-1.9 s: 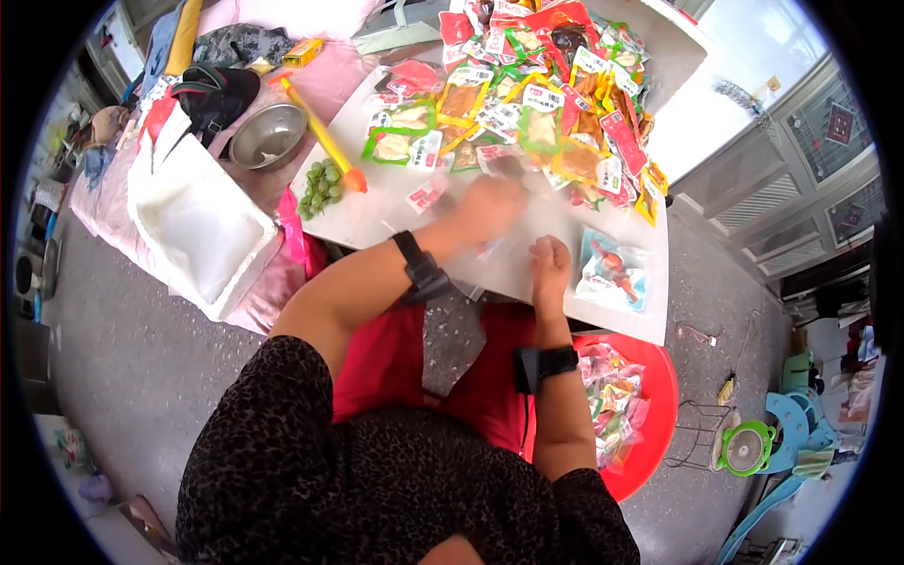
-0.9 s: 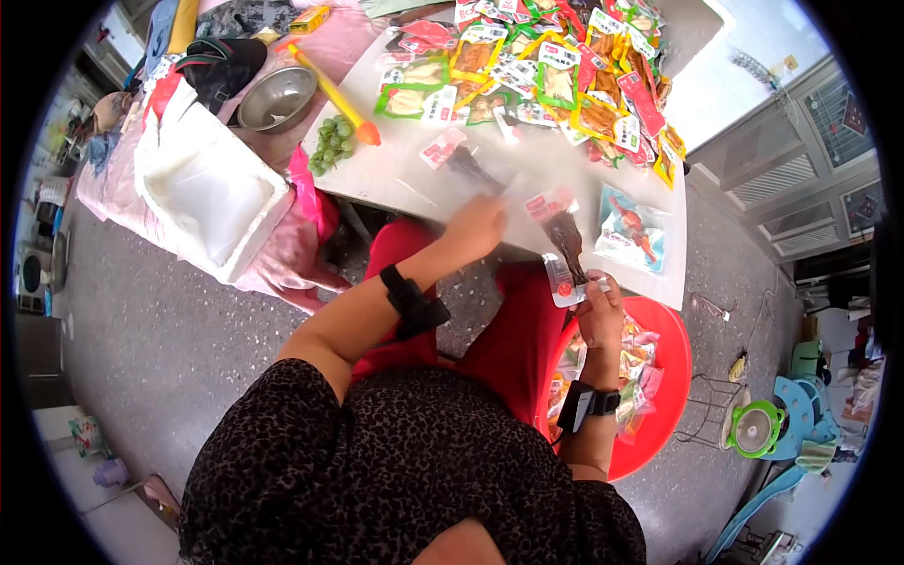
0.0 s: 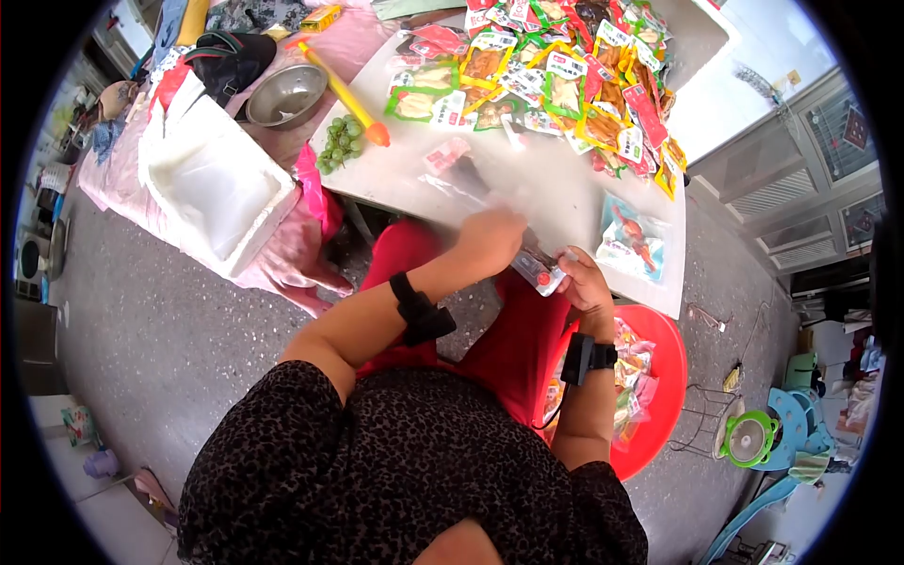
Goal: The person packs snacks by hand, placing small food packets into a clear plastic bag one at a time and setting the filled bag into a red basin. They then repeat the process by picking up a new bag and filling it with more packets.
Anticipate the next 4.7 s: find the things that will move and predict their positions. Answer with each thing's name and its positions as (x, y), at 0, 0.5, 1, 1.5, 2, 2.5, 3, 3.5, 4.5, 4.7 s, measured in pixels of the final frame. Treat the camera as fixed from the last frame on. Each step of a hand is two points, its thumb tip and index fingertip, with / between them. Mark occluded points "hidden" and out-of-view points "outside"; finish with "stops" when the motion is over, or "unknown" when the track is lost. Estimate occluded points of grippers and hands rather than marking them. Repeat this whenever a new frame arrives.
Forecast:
clear plastic bag: (477, 195) (460, 193) (461, 192) (493, 217) (495, 213) (487, 222) (471, 193) stops
clear packet of dark meat with red label: (531, 258) (472, 202) (456, 197) (472, 221) (470, 222) hidden hidden hidden hidden hidden
clear packet of dark meat with red label: (514, 131) (514, 131) (514, 131) (529, 130) (545, 129) (545, 209) (579, 267) (555, 275) (513, 226) (514, 225)
left hand: (518, 232)/(513, 231) (515, 237)/(513, 233) (515, 238)/(509, 235) (520, 149)/(527, 142) (540, 109)/(534, 108) (515, 159)/(519, 165) (510, 253)/(515, 219) (498, 240)/(509, 218) (505, 254)/(512, 242) (503, 253)/(510, 241)
right hand: (563, 257)/(558, 254) (526, 224)/(527, 226) (519, 225)/(513, 220) (548, 224)/(547, 218) (556, 224)/(554, 219) (594, 229)/(589, 218) (611, 290)/(610, 278) (590, 292)/(590, 277) (539, 237)/(535, 227) (542, 245)/(535, 241)

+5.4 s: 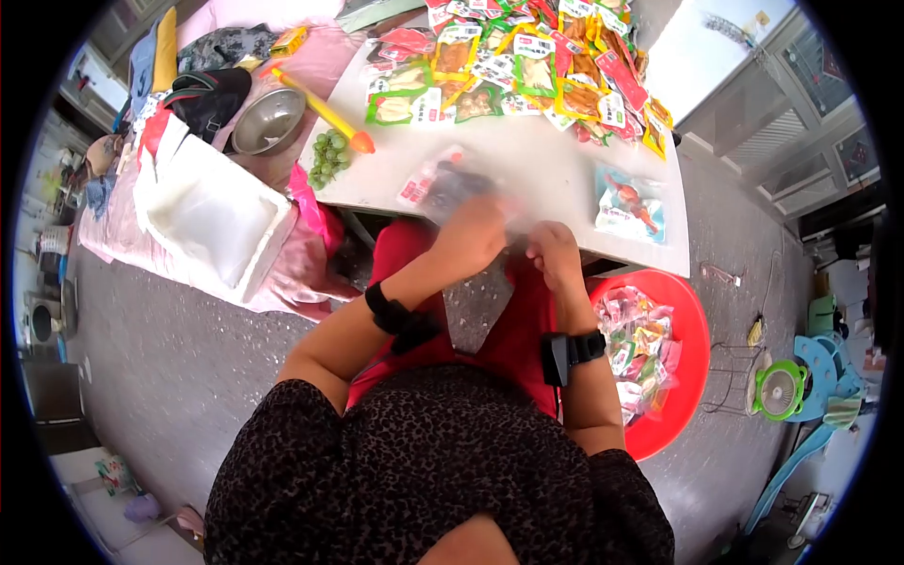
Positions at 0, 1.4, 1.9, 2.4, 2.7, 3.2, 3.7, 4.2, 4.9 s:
clear plastic bag: (459, 191) (644, 327) (638, 342) (619, 326) hidden hidden hidden hidden hidden
clear plastic bag: hidden hidden hidden hidden hidden hidden (231, 169) (500, 218) (474, 198)
left hand: (501, 230)/(519, 209) (553, 320)/(562, 307) (451, 285)/(451, 278) (445, 279)/(445, 273) (365, 236)/(361, 227) (234, 237)/(229, 236) (229, 207)/(228, 200) (453, 233)/(463, 223) (481, 188)/(482, 182)
right hand: (533, 227)/(527, 229) (676, 332)/(670, 335) (659, 354)/(659, 360) (619, 349)/(619, 352) (586, 271)/(586, 269) (545, 263)/(547, 259) (546, 261)/(548, 257) (547, 198)/(530, 199) (504, 189)/(502, 193)

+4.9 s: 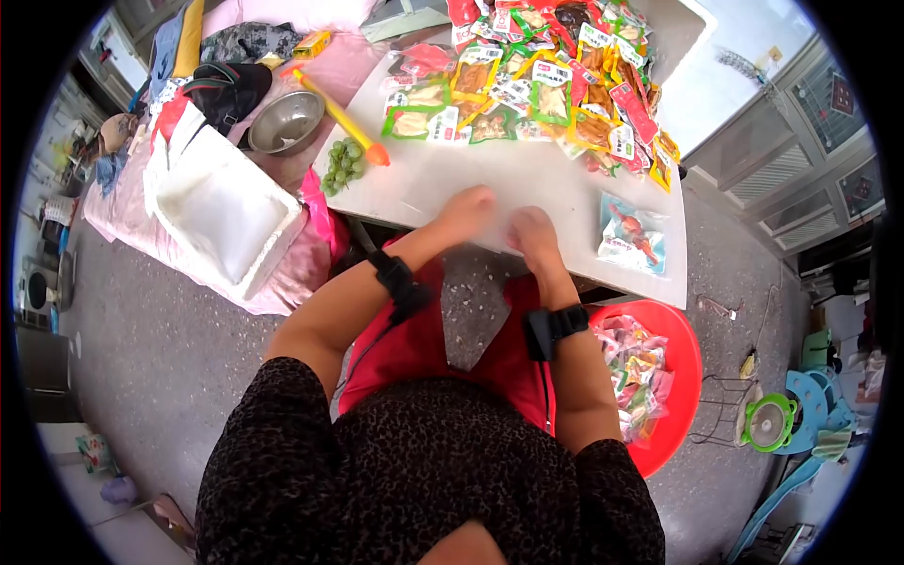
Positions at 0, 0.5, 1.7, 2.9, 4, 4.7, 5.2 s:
clear plastic bag: (483, 219) (458, 189) (456, 179) (459, 191) (462, 195) (467, 197) (481, 191)
yellow snack packet: (599, 133) (599, 133) (598, 134) (561, 232) (486, 194) (459, 181) (481, 190)
left hand: (490, 209)/(492, 204) (509, 226)/(502, 219) (500, 217)/(494, 214) (510, 220)/(504, 216) (515, 222)/(517, 215) (509, 190)/(503, 183) (479, 101)/(474, 73)
right hand: (513, 213)/(511, 217) (511, 212)/(510, 209) (629, 144)/(638, 146) (591, 239)/(590, 223) (533, 223)/(535, 228) (536, 209)/(538, 202) (538, 216)/(539, 208)

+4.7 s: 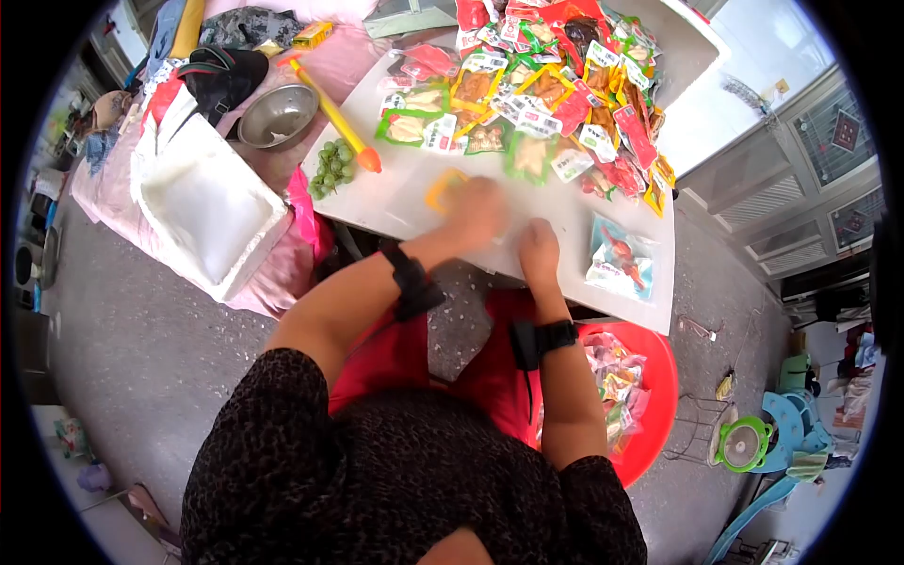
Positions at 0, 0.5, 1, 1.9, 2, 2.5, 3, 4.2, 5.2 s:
yellow snack packet: (452, 195) (473, 205) (473, 205) (461, 200) (461, 202) (468, 202) (468, 203) (463, 198) (463, 229)
yellow snack packet: (476, 82) (481, 77) (480, 77) (541, 257) (554, 259) (556, 258) (558, 259) (474, 225) (471, 206)
left hand: (503, 209)/(498, 201) (480, 111)/(477, 82) (481, 93)/(480, 74) (502, 235)/(501, 229) (506, 244)/(498, 230) (495, 249)/(487, 244) (495, 246)/(490, 247) (502, 254)/(495, 255) (476, 126)/(471, 102)
right hand: (528, 229)/(530, 222) (529, 236)/(531, 228) (529, 237)/(531, 228) (576, 268)/(572, 256) (583, 274)/(580, 264) (580, 276)/(578, 266) (578, 277)/(577, 267) (526, 249)/(521, 254) (535, 251)/(541, 241)

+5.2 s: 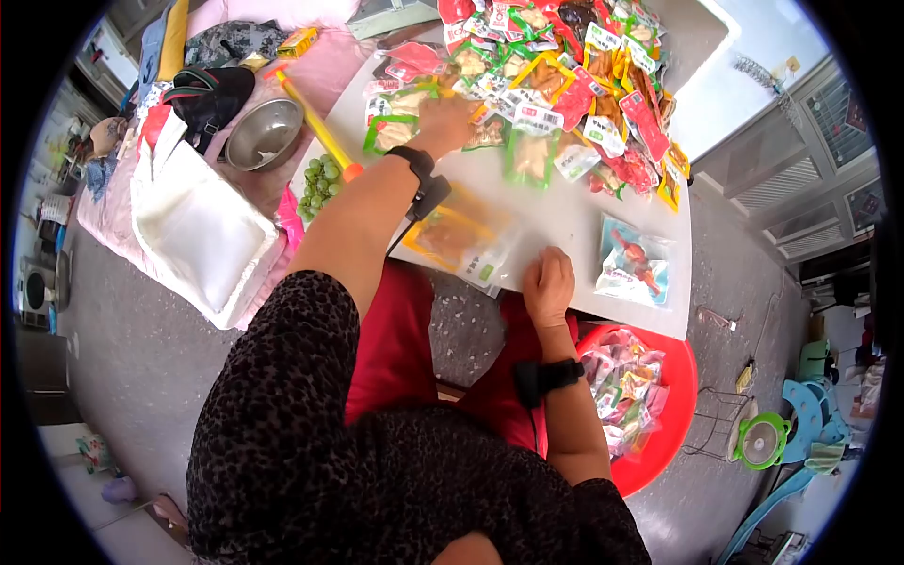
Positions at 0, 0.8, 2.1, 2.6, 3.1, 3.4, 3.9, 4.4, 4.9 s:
clear plastic bag: (463, 237) (474, 234) (455, 219) (455, 216) (457, 219) (460, 219) (465, 219) (491, 239) (484, 335)
yellow snack packet: (463, 110) (482, 137) (542, 296) (527, 277) (466, 245) (461, 232) (470, 238) hidden hidden
left hand: (469, 127)/(462, 101) (463, 157)/(472, 149) (489, 265)/(485, 261) (493, 270)/(496, 257) (496, 285)/(502, 272) (496, 295)/(502, 281) (481, 302)/(494, 289) (467, 244)/(485, 232) (504, 362)/(520, 357)
right hand: (539, 263)/(544, 253) (540, 262)/(546, 255) (575, 300)/(569, 288) (551, 267)/(545, 257) (522, 262)/(522, 268) (511, 256)/(509, 260) (536, 261)/(535, 239) (576, 277)/(579, 273) (573, 403)/(577, 393)

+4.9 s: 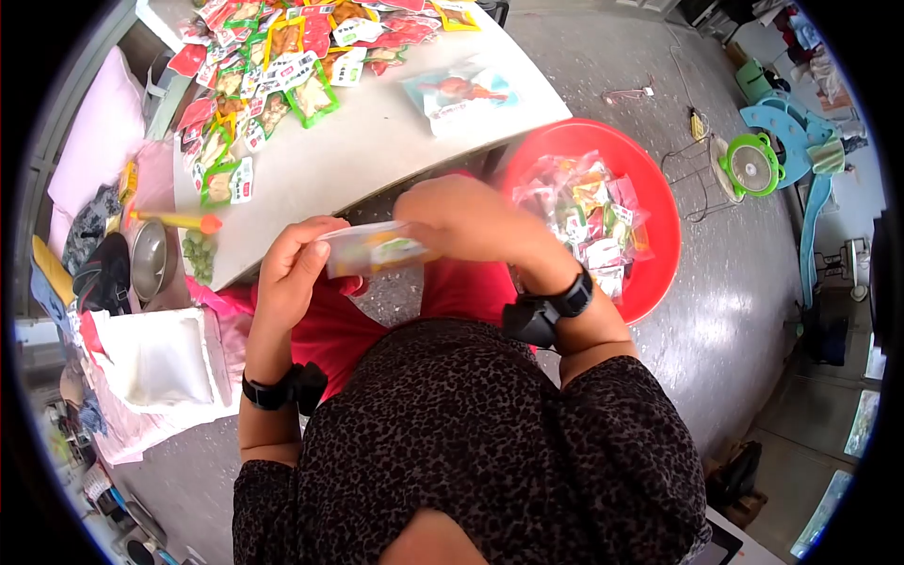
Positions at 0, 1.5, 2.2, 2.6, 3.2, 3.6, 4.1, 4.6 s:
clear plastic bag: (379, 247) (588, 202) hidden hidden hidden hidden hidden hidden
clear plastic bag: hidden hidden hidden hidden (170, 355) (161, 372) (167, 357) (227, 290)
left hand: (321, 245)/(334, 231) (358, 289)/(359, 289) (264, 289)/(261, 284) (176, 359)/(165, 358) (178, 364)/(177, 366) (182, 365)/(183, 367) (181, 368)/(183, 368) (240, 321)/(237, 327)
right hand: (414, 229)/(416, 219) (657, 292)/(659, 296) (476, 172)/(475, 164) (419, 197)/(416, 191) (420, 198)/(417, 192) (422, 200)/(419, 193) (420, 200)/(418, 195) (368, 188)/(363, 189)

